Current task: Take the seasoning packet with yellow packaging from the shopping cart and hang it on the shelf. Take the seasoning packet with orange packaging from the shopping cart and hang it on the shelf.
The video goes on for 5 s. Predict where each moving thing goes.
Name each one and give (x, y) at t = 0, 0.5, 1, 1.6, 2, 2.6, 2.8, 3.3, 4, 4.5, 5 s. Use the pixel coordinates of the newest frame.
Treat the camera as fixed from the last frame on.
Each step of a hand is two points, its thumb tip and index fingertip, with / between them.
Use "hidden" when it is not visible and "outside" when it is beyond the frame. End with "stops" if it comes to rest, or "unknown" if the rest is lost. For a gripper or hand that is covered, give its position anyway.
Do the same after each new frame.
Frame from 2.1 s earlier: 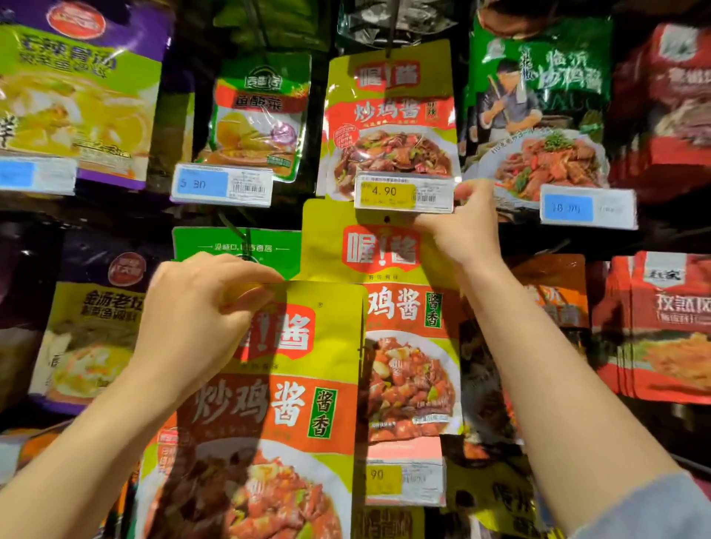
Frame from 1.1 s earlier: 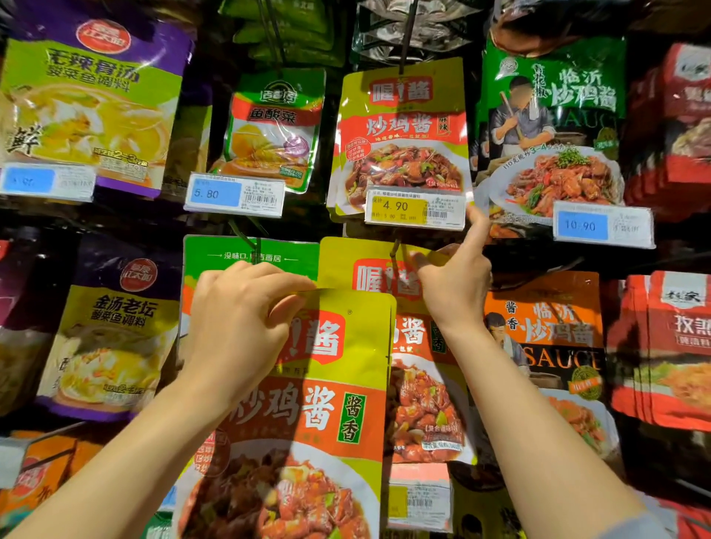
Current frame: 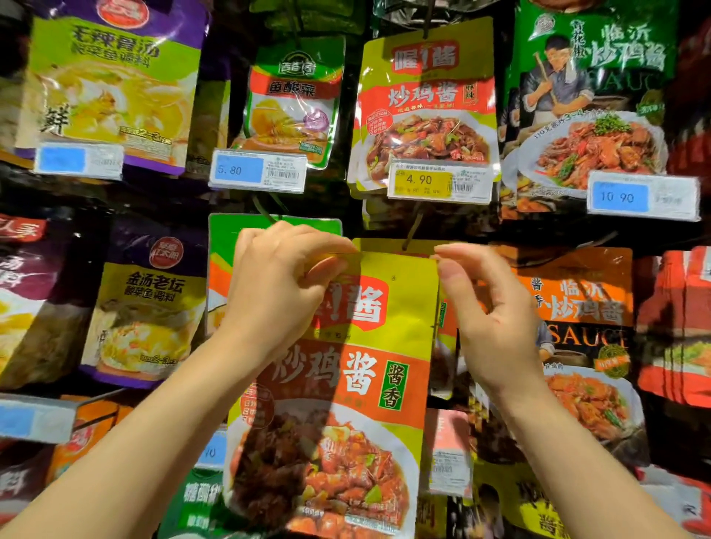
yellow chicken sauce packet: (337, 389) (448, 365) (425, 320) (412, 321) (412, 316) (414, 328) (411, 328) (410, 315) hidden hidden hidden
left hand: (343, 256)/(357, 243) (390, 246)/(398, 216) (381, 200)/(375, 172) (378, 212)/(369, 187) (375, 203)/(364, 177) (373, 256)/(352, 208) (397, 331)/(377, 273) (355, 399)/(363, 349) unknown
right hand: (444, 261)/(433, 250) (472, 219)/(469, 198) (480, 199)/(503, 170) (472, 228)/(505, 186) (468, 219)/(508, 165) (460, 247)/(490, 198) (425, 301)/(463, 237) (448, 349)/(461, 302) unknown

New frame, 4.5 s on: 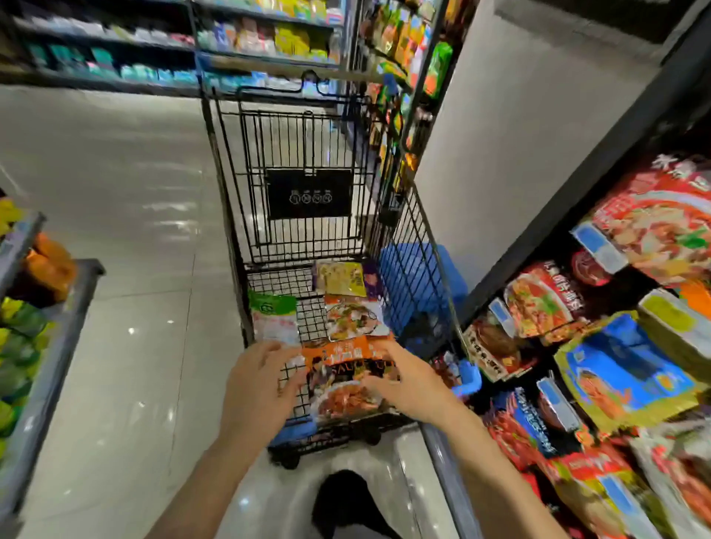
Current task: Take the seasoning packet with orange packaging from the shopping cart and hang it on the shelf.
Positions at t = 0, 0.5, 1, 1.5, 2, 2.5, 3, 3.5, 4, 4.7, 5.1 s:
orange and black sauce packet: (342, 381) (342, 381) (342, 381) (336, 374) (337, 364) (334, 361) (305, 339) (308, 341) (311, 334) (374, 261) outside
orange and black sauce packet: (383, 361) (383, 361) (383, 361) (383, 361) (383, 361) (370, 369) (355, 372) (336, 362) (354, 363) (519, 264) outside
left hand: (297, 381)/(298, 356) (278, 322)/(267, 293) (279, 318)/(266, 292) (288, 333)/(290, 302) (321, 339)/(323, 332) (312, 358)/(315, 316) (306, 334)/(307, 333) (300, 341)/(299, 336) (304, 326)/(304, 323) (353, 213)/(367, 202) outside
right hand: (360, 376)/(367, 338) (368, 337)/(371, 323) (352, 359)/(374, 357) (349, 356)/(355, 355) (355, 354)/(352, 342) (380, 368)/(387, 347) (368, 371)/(384, 350) (345, 349)/(349, 356) (360, 346)/(366, 345) (579, 254)/(663, 224) unknown

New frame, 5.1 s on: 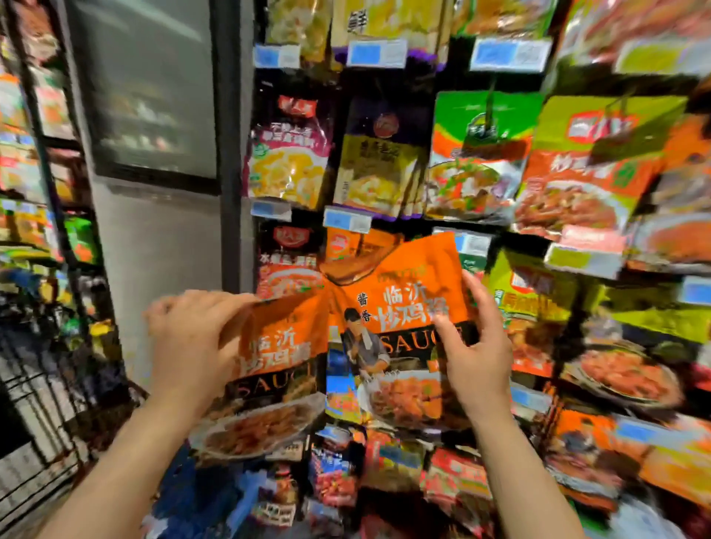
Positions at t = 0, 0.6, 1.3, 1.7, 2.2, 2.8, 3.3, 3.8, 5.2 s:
orange and black sauce packet: (270, 372) (685, 307) (649, 231) (683, 234) outside outside (685, 252) outside outside
orange and black sauce packet: (405, 333) outside outside outside outside outside outside hidden hidden
left hand: (243, 318)/(254, 301) (648, 215)/(637, 205) (660, 135)/(675, 123) (687, 143)/(683, 136) outside outside (691, 162)/(684, 155) outside outside
right hand: (435, 315)/(458, 273) outside outside outside outside outside (670, 227)/(704, 176) outside outside

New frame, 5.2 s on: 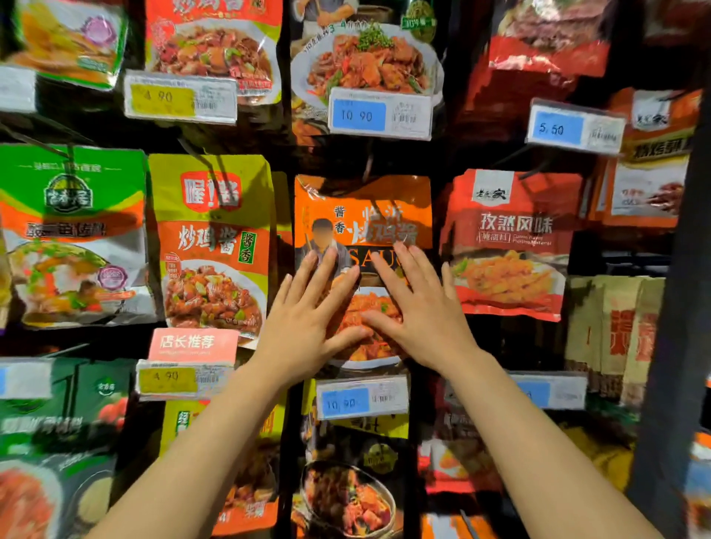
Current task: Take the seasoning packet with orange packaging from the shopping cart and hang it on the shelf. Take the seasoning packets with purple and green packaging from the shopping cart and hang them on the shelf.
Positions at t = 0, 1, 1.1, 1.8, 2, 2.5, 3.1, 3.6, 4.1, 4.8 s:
orange and black sauce packet: (362, 267) (118, 404) stops
left hand: (365, 324)/(353, 267) outside unknown
right hand: (365, 309)/(376, 251) outside unknown

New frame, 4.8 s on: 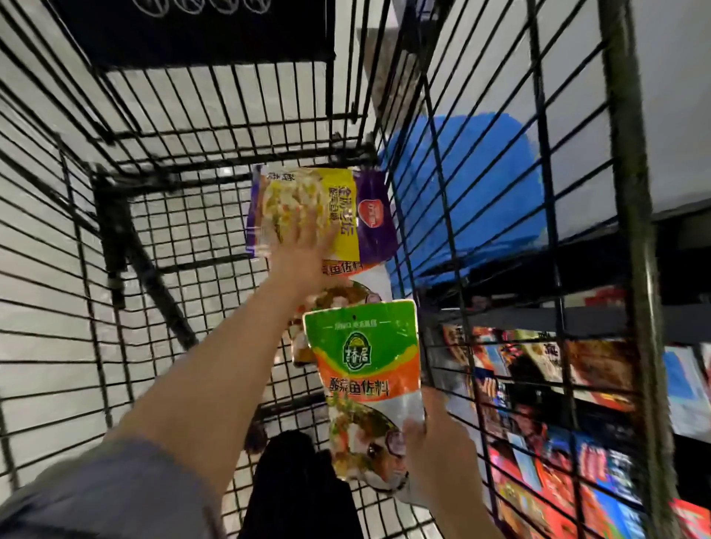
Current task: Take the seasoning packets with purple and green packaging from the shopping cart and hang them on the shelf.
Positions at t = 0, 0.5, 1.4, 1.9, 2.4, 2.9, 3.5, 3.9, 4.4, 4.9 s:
green fish seasoning packet: (370, 395) (364, 399) (372, 409) (373, 410) outside hidden hidden hidden hidden hidden
purple and yellow seasoning packets: (324, 213) (291, 227) (255, 364) (266, 406) outside hidden hidden hidden hidden hidden
left hand: (351, 276)/(337, 217) (285, 277)/(296, 240) (242, 310)/(226, 270) (220, 373)/(219, 351) outside unknown
right hand: (411, 406)/(414, 373) (403, 418)/(399, 382) (382, 413)/(415, 354) (386, 412)/(410, 351) outside/(653, 537) unknown

